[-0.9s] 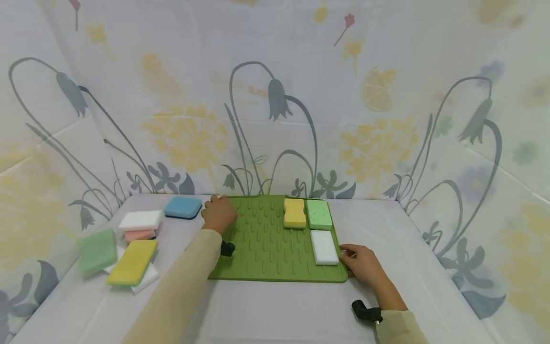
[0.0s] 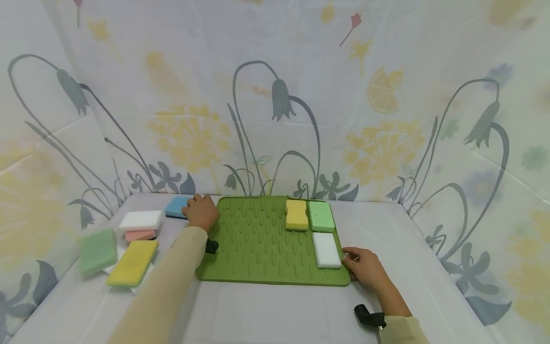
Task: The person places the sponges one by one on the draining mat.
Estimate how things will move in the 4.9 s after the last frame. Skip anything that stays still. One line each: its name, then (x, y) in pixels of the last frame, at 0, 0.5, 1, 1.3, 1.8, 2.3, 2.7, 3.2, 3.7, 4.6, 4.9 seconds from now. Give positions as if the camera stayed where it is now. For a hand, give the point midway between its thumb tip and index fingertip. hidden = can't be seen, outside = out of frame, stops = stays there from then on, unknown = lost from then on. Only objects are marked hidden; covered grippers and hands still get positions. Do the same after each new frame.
blue sponge: (180, 207) (179, 207) (177, 206) (177, 206) (181, 208) (184, 208) (192, 209) (205, 210) (225, 216) (250, 228) (258, 231)
left hand: (213, 206) (209, 204) (204, 201) (203, 201) (205, 203) (207, 206) (212, 210) (222, 215) (239, 224) (263, 237) (272, 241)

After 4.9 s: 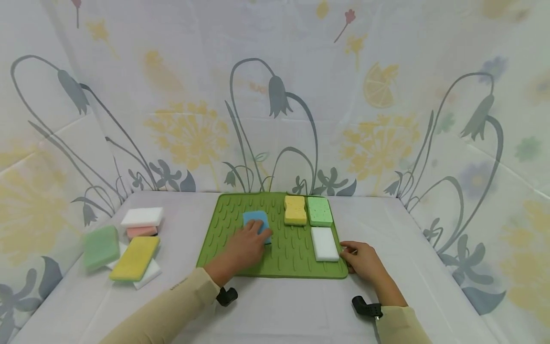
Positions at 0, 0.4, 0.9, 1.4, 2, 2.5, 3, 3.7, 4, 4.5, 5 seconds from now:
blue sponge: (257, 226) (267, 230) (280, 232) (289, 236) (297, 241) stops
left hand: (270, 236) (279, 238) (293, 241) (300, 245) (308, 249) (310, 251) (310, 251) (304, 249) (295, 247) (260, 238) (230, 236)

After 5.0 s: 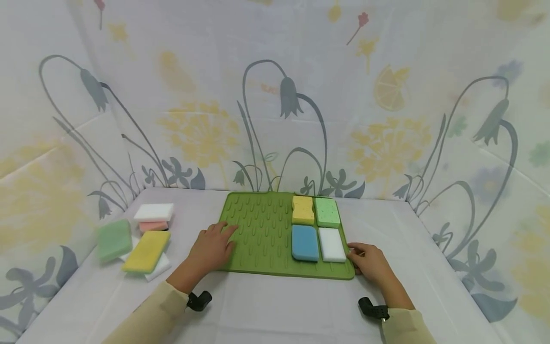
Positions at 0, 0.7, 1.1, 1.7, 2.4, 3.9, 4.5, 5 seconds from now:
yellow rectangular sponge: (147, 252) (147, 252) (147, 252) (149, 250) (149, 249) (193, 237) (215, 230) (228, 223)
left hand: (239, 234) (199, 236) (180, 241) (164, 250) (161, 251) (206, 238) (227, 231) (238, 224)

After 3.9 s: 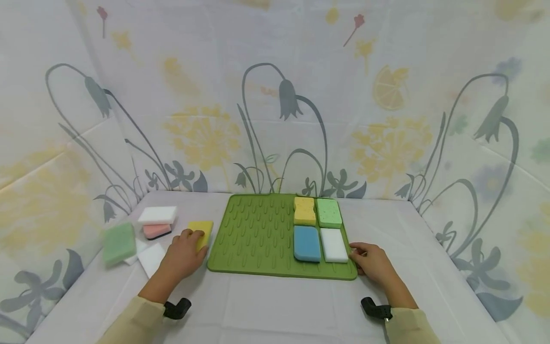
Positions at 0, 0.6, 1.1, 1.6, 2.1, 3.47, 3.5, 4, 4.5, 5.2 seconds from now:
yellow rectangular sponge: (195, 239) (217, 231) (230, 225) (240, 219) (249, 215) (272, 207) (272, 208) (277, 208) stops
left hand: (208, 240) (229, 232) (240, 226) (250, 221) (260, 217) (282, 210) (282, 210) (289, 211) stops

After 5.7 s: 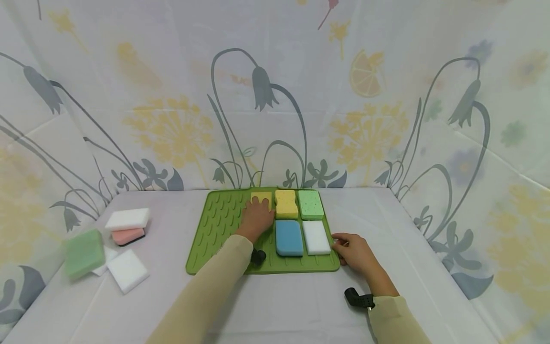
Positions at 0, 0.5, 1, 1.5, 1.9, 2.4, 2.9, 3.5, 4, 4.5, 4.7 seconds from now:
left hand: (273, 206) (269, 207) (256, 211) (237, 216) (218, 222) (195, 232) (173, 244) (158, 254) (154, 261) stops

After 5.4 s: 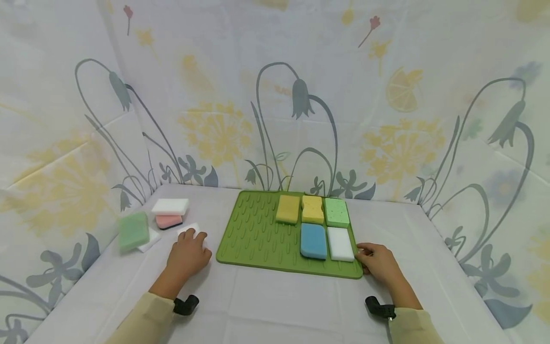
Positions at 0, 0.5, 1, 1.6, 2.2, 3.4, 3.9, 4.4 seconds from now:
white sponge: (190, 238) (205, 235) (222, 235) (241, 233) (261, 232) (283, 236) stops
left hand: (208, 242) (221, 240) (237, 242) (254, 241) (272, 240) (296, 245) stops

